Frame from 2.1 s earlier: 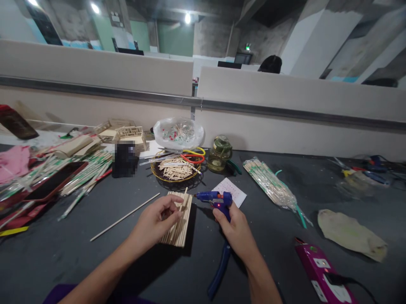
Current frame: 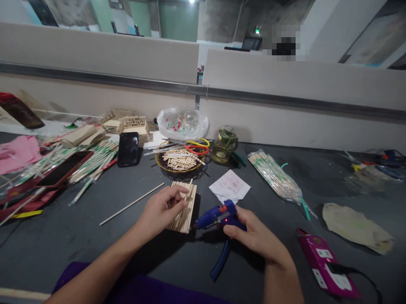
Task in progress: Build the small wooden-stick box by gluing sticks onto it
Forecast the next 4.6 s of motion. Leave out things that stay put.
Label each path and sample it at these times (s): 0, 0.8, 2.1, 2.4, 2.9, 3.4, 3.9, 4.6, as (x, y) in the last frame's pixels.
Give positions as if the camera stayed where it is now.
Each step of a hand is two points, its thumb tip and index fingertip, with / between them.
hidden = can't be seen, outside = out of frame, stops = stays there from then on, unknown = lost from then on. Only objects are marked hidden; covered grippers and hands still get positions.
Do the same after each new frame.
blue hot glue gun: (220, 216) (220, 217) (250, 192) stops
short wooden stick: (187, 196) (186, 196) (191, 204) (194, 201) (192, 207) stops
left hand: (185, 202)/(188, 194) (185, 201)/(188, 194) (189, 206)/(189, 207) (190, 206)/(190, 207) (189, 208)/(190, 209) (189, 206)/(190, 206) (191, 208)/(191, 207) (191, 209)/(191, 208)
right hand: (224, 225)/(218, 220) (223, 228)/(218, 221) (251, 192)/(254, 189) (199, 194)/(200, 202) (191, 194)/(192, 202) (194, 194)/(197, 201) stops

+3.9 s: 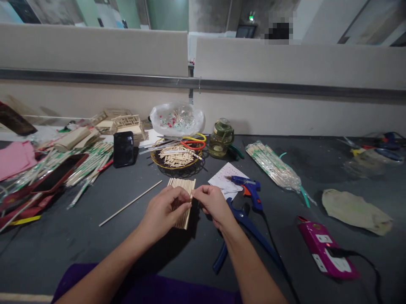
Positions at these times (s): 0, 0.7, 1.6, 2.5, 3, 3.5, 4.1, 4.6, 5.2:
left hand: (188, 203)/(188, 203) (188, 205)/(188, 204) (188, 205)/(189, 204) (187, 209)/(188, 204) (185, 215)/(187, 208) (186, 214)/(188, 209) (186, 214)/(188, 208) (187, 214)/(188, 208) (188, 209)/(189, 205)

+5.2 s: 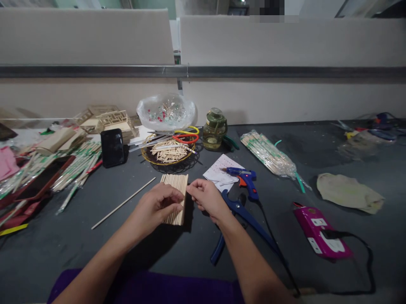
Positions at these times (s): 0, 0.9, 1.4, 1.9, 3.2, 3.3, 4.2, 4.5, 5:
wooden-stick box: (172, 200) (172, 200) (171, 201) (181, 195) (174, 201) stops
short wooden stick: (185, 199) (185, 200) (177, 193) (181, 188) (174, 193) stops
left hand: (182, 205)/(182, 202) (175, 196)/(177, 192) (168, 186)/(170, 178) (178, 190)/(180, 184) (171, 190)/(169, 201) (171, 190)/(169, 200) (173, 190)/(171, 199) (173, 190)/(170, 199) (171, 179)/(172, 188)
right hand: (186, 187)/(190, 192) (188, 188)/(191, 194) (185, 188)/(181, 192) (184, 186)/(180, 182) (176, 189)/(178, 184) stops

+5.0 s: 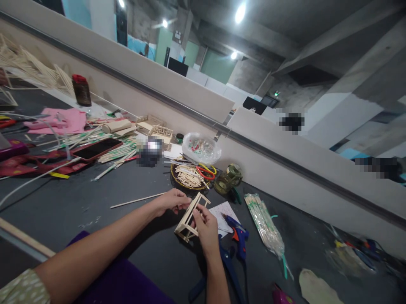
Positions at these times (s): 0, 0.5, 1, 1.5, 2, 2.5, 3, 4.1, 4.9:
left hand: (195, 199)/(189, 206) (201, 195)/(196, 200) (200, 195)/(196, 199) (200, 195)/(197, 199) (200, 195)/(196, 199) (199, 199)/(196, 200) (198, 200)/(196, 200) (199, 211)/(192, 216) (198, 212)/(192, 217)

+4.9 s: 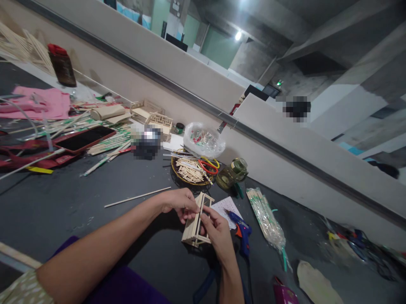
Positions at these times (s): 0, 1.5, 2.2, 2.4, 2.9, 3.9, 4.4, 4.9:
blue hot glue gun: (242, 226) (241, 226) (248, 222) (248, 222) (245, 222) (250, 207) (226, 202) (223, 200)
right hand: (203, 214)/(198, 206) (245, 233)/(248, 240) (248, 229)/(248, 232) (245, 229)/(247, 231) (239, 229)/(246, 231) (243, 217)/(247, 207) (225, 212)/(229, 201) (223, 211)/(226, 199)

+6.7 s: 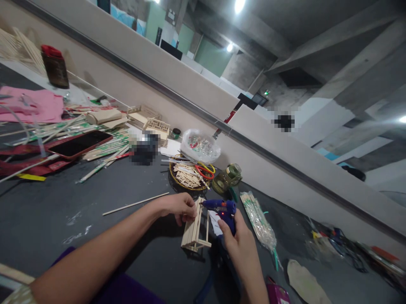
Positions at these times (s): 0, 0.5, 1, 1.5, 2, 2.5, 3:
blue hot glue gun: (223, 209) (224, 209) (224, 210) (224, 213) (224, 216) (225, 220) (225, 224)
right hand: (224, 220)/(225, 211) (224, 220)/(226, 212) (224, 221)/(225, 213) (225, 226)/(226, 212) (225, 228)/(227, 215) (226, 233)/(228, 219) (226, 238)/(231, 221)

